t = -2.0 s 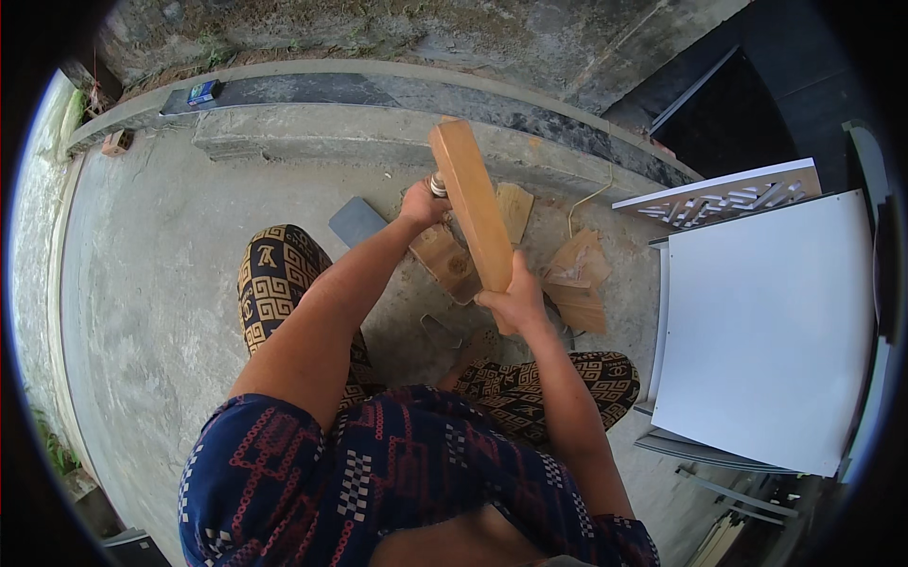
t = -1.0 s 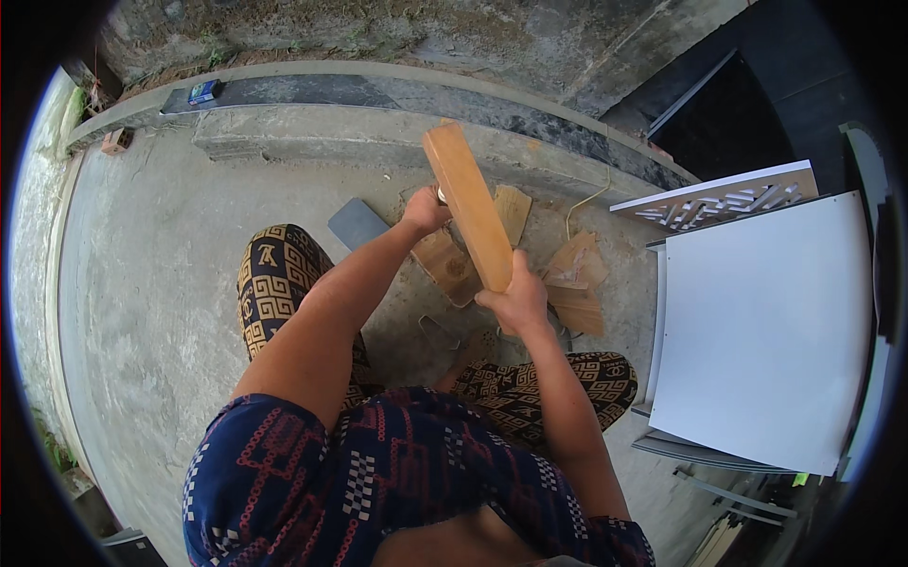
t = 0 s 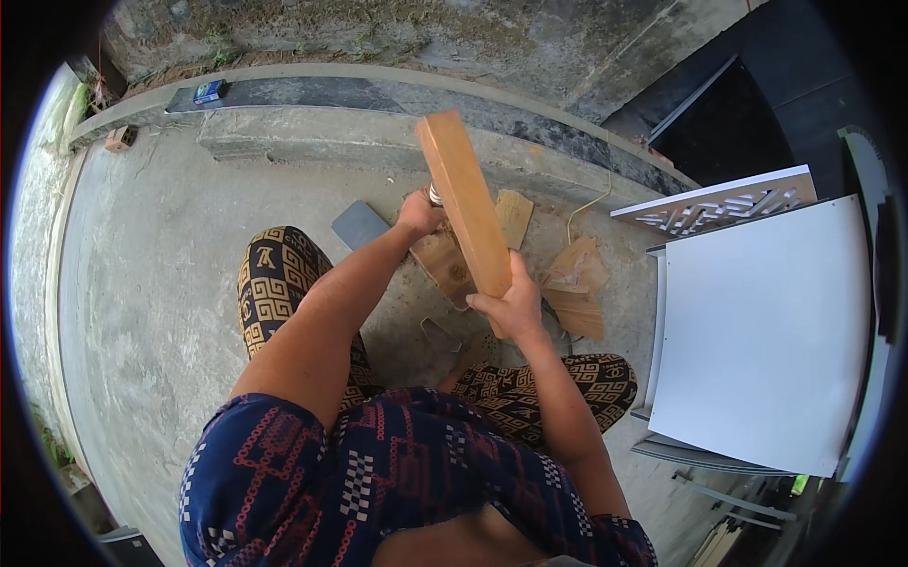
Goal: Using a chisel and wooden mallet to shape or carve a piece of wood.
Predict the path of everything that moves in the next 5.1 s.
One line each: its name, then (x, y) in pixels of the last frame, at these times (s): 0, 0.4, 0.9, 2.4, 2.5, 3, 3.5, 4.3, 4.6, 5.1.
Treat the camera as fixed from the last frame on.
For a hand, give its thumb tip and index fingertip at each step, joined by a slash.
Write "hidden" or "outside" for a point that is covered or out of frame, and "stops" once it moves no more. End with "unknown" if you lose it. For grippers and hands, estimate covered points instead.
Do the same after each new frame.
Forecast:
long wooden block mallet: (468, 207) (469, 214) (459, 208) (482, 205) (497, 203) (468, 193) (461, 192) (459, 217) (508, 199) (452, 216)
wooden-handled chisel: (434, 200) (431, 199) (425, 200) (403, 188) (411, 189) hidden hidden (417, 197) (426, 192) hidden
left hand: (449, 211)/(443, 197) (448, 209)/(442, 194) (446, 213)/(442, 197) (426, 200)/(423, 196) (434, 201)/(431, 197) (429, 188)/(431, 186) (415, 185)/(419, 181) (446, 208)/(447, 198) (445, 201)/(437, 195) (420, 192)/(424, 188)
right hand: (472, 296)/(503, 251) (476, 299)/(504, 259) (472, 296)/(504, 254) (462, 289)/(497, 262) (469, 289)/(507, 263) (463, 278)/(500, 254) (462, 276)/(498, 252) (476, 296)/(502, 268) (492, 280)/(521, 252) (467, 286)/(494, 255)

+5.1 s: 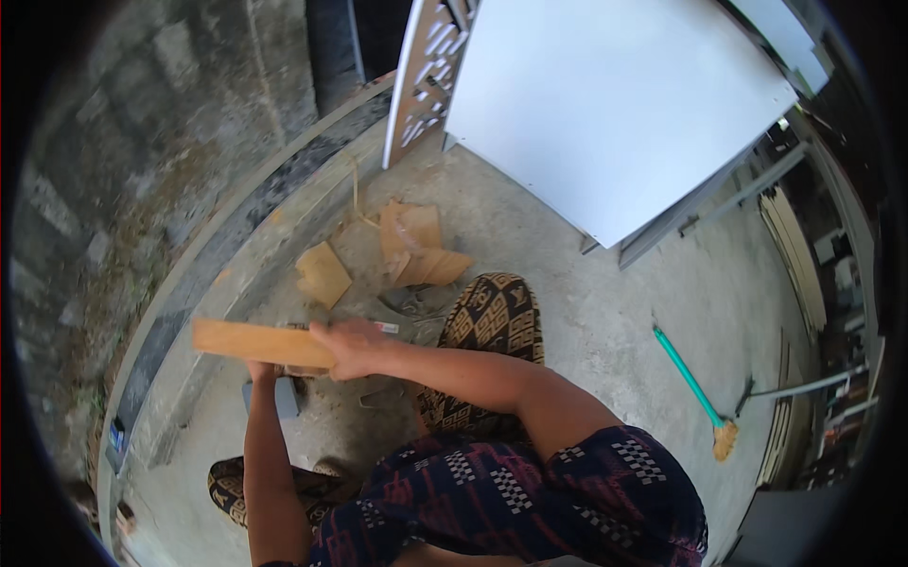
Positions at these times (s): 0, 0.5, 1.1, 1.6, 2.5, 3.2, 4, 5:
long wooden block mallet: (267, 344) (277, 328) (267, 348) (277, 337) (291, 313) (269, 298) (286, 280) (288, 319)
left hand: (262, 332)/(264, 325) (270, 321)/(266, 314) (265, 330)/(264, 326) (287, 320)/(278, 315) (298, 314)/(292, 310) (303, 318)/(296, 311) (303, 320)/(296, 321) (308, 321)/(301, 317)
right hand: (331, 367)/(319, 329) (321, 361)/(317, 323) (331, 374)/(322, 337) (349, 365)/(336, 325) (347, 346)/(342, 303) (337, 352)/(331, 305) (337, 339)/(338, 293) (355, 353)/(343, 310)

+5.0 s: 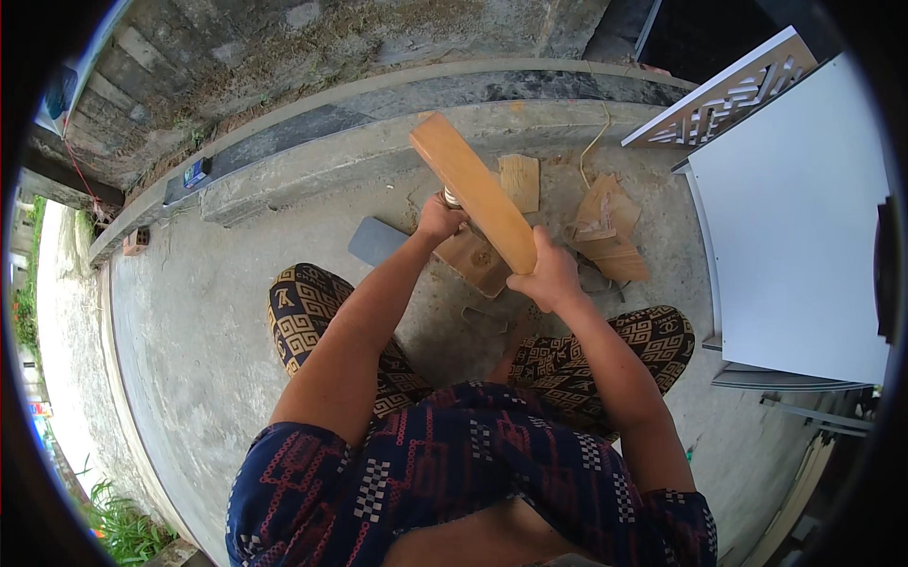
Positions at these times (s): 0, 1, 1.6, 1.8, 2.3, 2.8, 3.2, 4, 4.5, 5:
long wooden block mallet: (480, 198) (509, 174) (478, 180) (482, 166) (486, 165) (511, 167) (488, 158) (473, 195) (471, 199) (474, 170)
right hand: (517, 274)/(535, 231) (520, 258)/(546, 220) (506, 272)/(529, 226) (506, 264)/(535, 216) (506, 262)/(534, 216) (519, 254)/(539, 217) (509, 260)/(537, 211) (510, 276)/(528, 232) (507, 280)/(528, 236) (504, 270)/(529, 216)

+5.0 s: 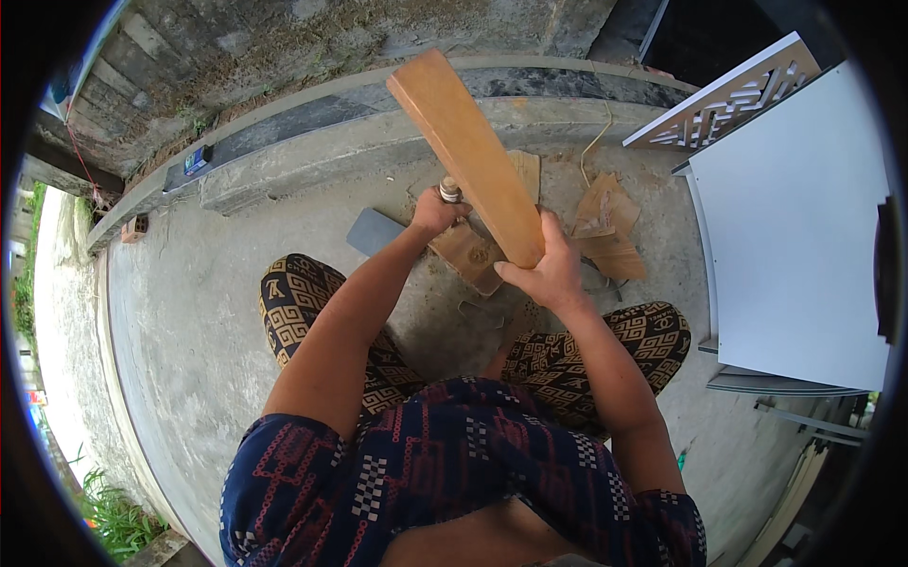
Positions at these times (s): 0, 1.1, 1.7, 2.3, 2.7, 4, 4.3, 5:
long wooden block mallet: (475, 163) (470, 184) (484, 188) (503, 152) hidden (490, 163) (465, 191) (479, 181)

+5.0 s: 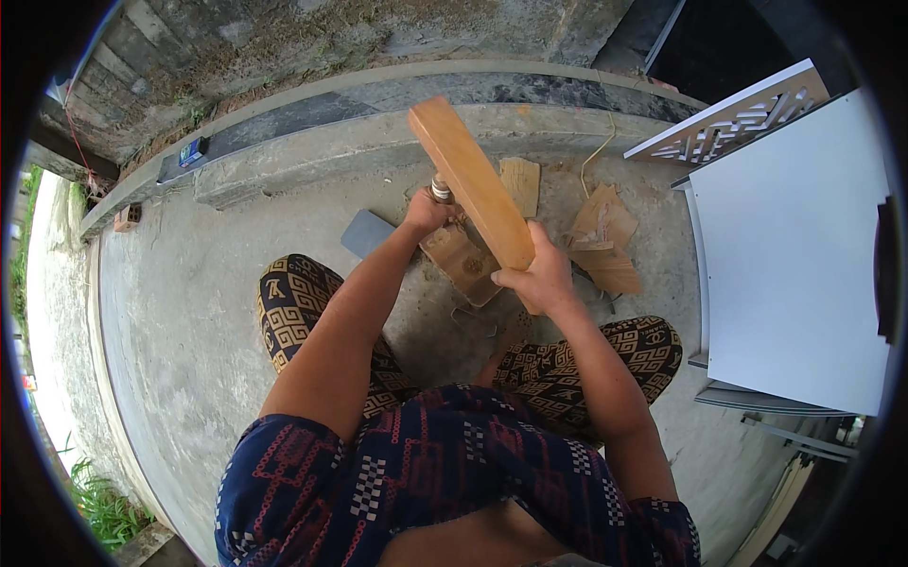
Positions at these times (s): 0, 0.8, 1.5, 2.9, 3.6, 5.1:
long wooden block mallet: (477, 189) (483, 174) (474, 170) (474, 177) (458, 197) (485, 168)
right hand: (498, 277)/(522, 237) (502, 268)/(531, 217) (496, 271)/(521, 223) (495, 274)/(521, 227) (496, 287)/(516, 239) (504, 268)/(529, 223)

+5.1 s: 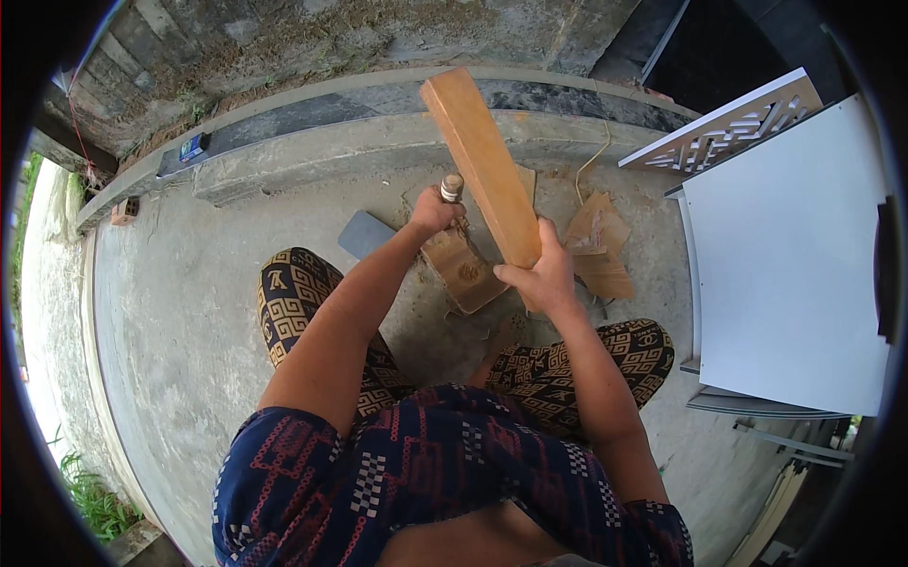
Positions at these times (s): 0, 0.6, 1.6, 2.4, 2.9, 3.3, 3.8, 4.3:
long wooden block mallet: (487, 173) (492, 181) (475, 195) (483, 196) (482, 201) (531, 157) (500, 188) (471, 202)
right hand: (501, 269)/(527, 227) (498, 272)/(524, 232) (497, 280)/(519, 242) (505, 271)/(531, 233) (503, 274)/(531, 235) (506, 265)/(539, 225) (504, 268)/(524, 233) (500, 287)/(520, 246)

